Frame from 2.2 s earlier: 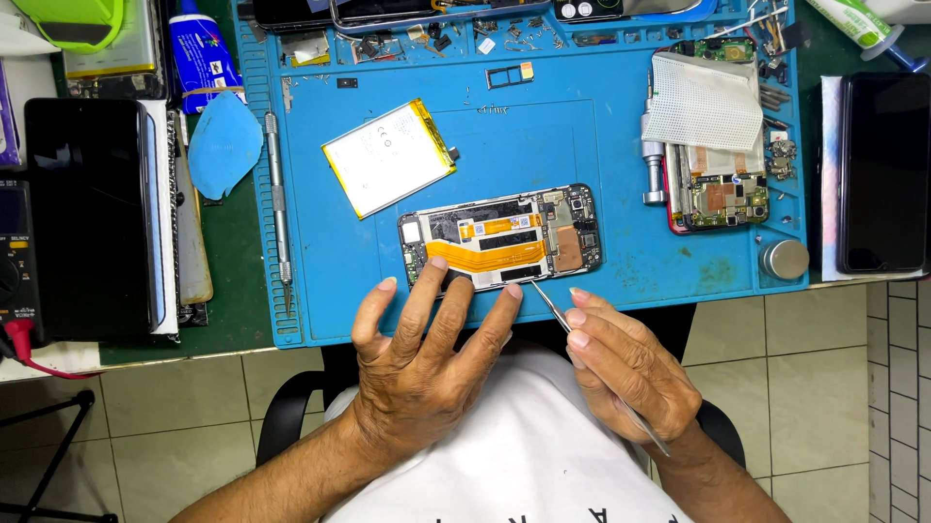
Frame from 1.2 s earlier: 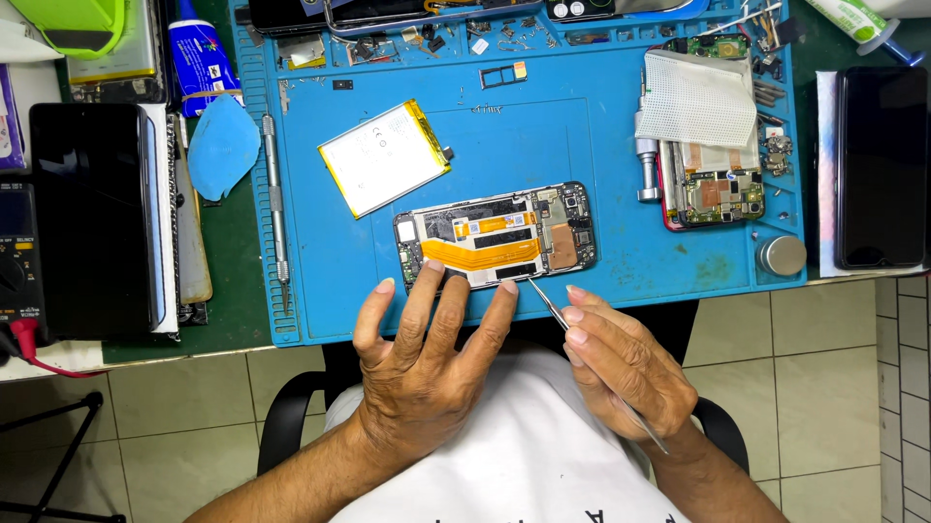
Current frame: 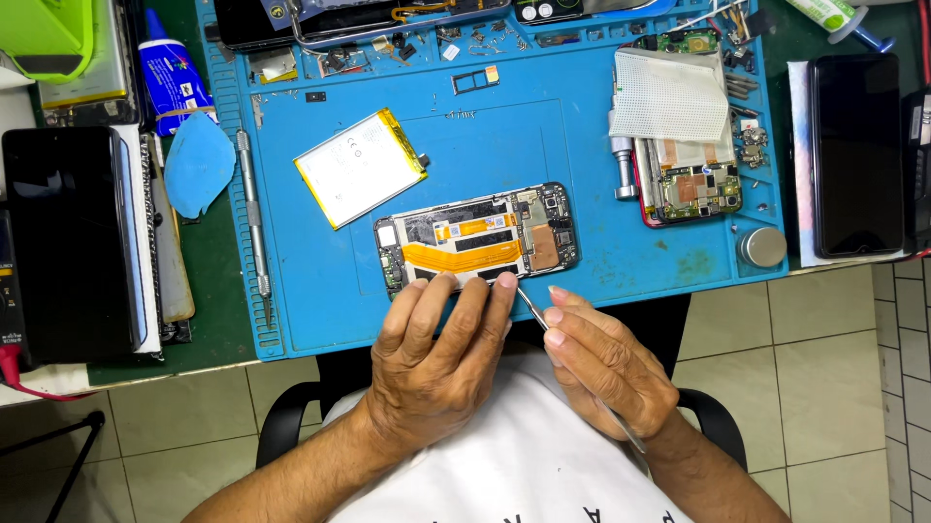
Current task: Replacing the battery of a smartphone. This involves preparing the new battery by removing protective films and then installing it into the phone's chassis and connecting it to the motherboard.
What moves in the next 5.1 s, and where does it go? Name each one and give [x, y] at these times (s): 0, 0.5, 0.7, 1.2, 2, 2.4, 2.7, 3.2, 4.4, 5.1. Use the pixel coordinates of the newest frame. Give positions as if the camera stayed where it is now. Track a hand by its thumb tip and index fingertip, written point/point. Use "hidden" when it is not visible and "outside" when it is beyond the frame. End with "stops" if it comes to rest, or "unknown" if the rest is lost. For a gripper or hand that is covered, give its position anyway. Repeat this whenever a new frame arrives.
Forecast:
metal tweezers: [580, 368] [591, 367] [604, 368] [608, 372] [632, 364] [629, 360] [628, 358] [630, 356] [654, 350] [640, 350]
left hand: [500, 314]/[508, 280] [519, 311]/[514, 281] [517, 301]/[516, 281] [516, 297]/[525, 275] [510, 305]/[522, 271] [507, 309]/[522, 274] [507, 305]/[521, 274] [497, 299]/[522, 274] [522, 297]/[524, 274] [524, 298]/[520, 273]
right hand: [549, 352]/[553, 337] [566, 350]/[570, 335] [579, 357]/[583, 336] [585, 356]/[589, 335] [603, 349]/[604, 329] [593, 341]/[597, 324] [592, 339]/[596, 320] [593, 338]/[596, 318] [615, 336]/[617, 314] [601, 334]/[602, 313]

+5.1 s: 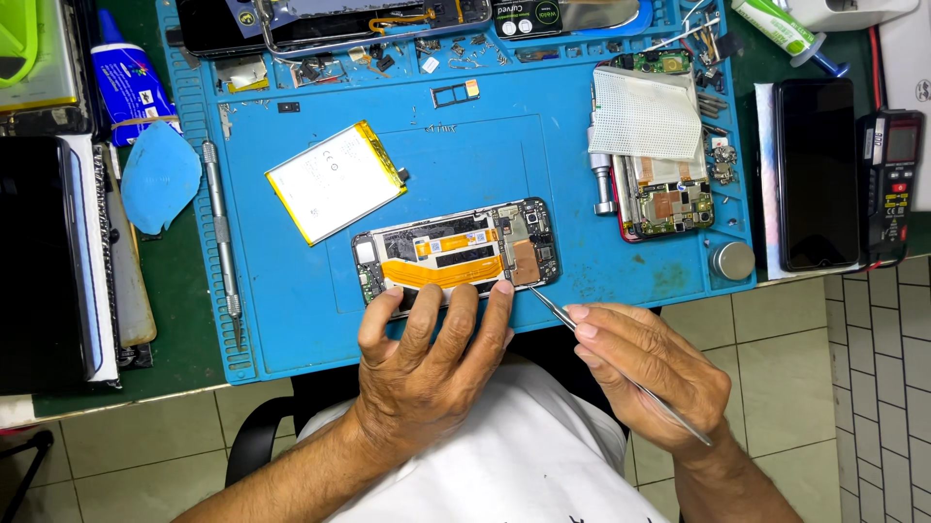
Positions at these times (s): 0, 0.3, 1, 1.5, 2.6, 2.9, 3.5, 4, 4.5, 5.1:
metal tweezers: [620, 366] [622, 367] [608, 371] [643, 353] stops
left hand: [505, 316]/[501, 291] [484, 317]/[503, 290] [477, 322]/[510, 288] [475, 324]/[509, 289] [472, 323]/[517, 285] [473, 319]/[522, 285] [473, 319]/[521, 286] [478, 320]/[519, 290] [478, 309]/[476, 296] [470, 293]/[478, 294]
right hand: [582, 350]/[583, 330] [584, 349]/[584, 332] [573, 351]/[572, 335] [604, 334]/[604, 321] stops

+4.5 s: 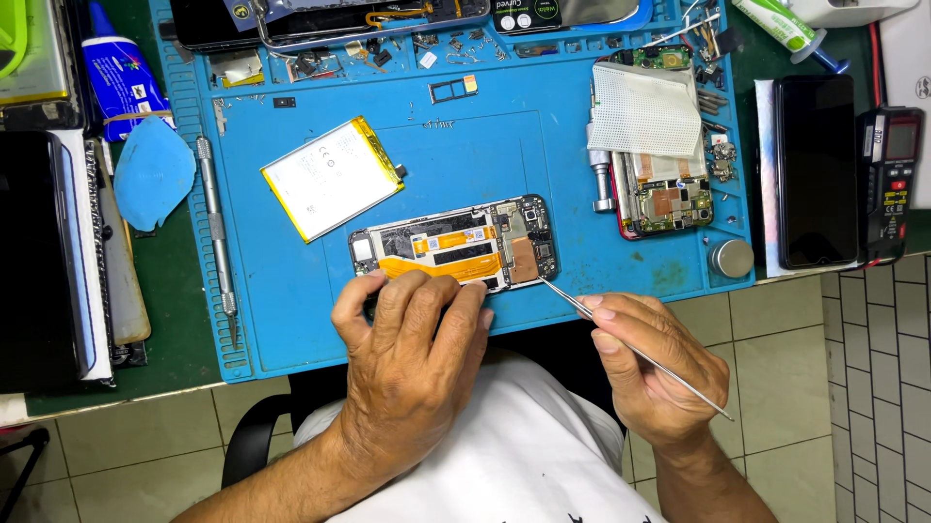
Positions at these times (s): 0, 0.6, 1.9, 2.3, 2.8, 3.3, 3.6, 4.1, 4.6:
metal tweezers: [637, 350] [640, 347] [638, 352] [636, 349] [633, 356] [627, 358] [614, 358] [608, 362] [605, 363]
left hand: [477, 305]/[475, 292] [469, 288]/[477, 289] [489, 286]/[489, 294] [469, 291]/[484, 301] [481, 285]/[480, 297] stops
right hand: [600, 330]/[601, 314] [602, 328]/[602, 312] [602, 331]/[601, 315] [599, 330]/[600, 314] [596, 334]/[594, 319] [592, 339]/[590, 326] [584, 343]/[580, 328] [577, 344]/[576, 329] [577, 347]/[574, 330]

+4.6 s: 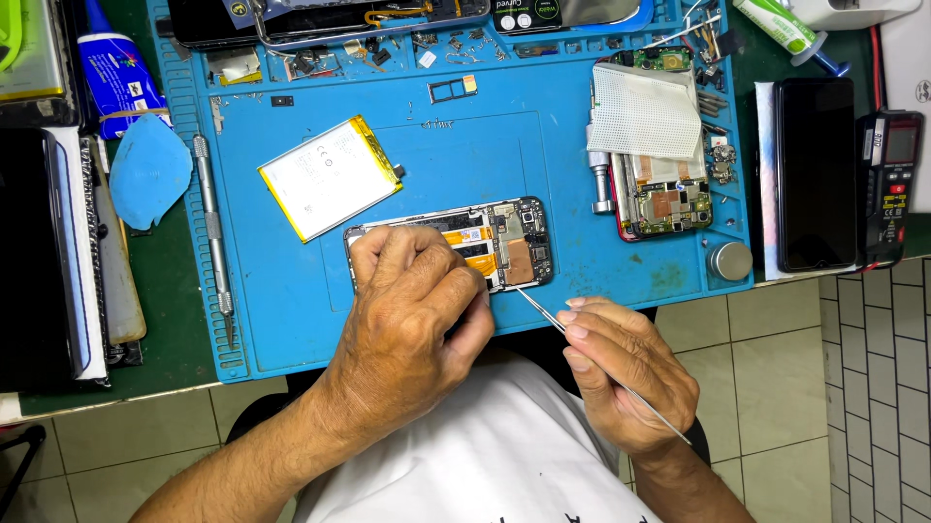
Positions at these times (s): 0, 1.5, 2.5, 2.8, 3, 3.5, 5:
metal tweezers: [604, 366] [591, 371] [630, 375] [591, 336] [582, 326] [570, 342] [552, 335]
right hand: [575, 350]/[572, 332] [565, 359]/[562, 339] [615, 380]/[607, 337] [570, 294]/[560, 274] [558, 291]/[546, 271] [545, 308]/[532, 282] [565, 298]/[511, 283]

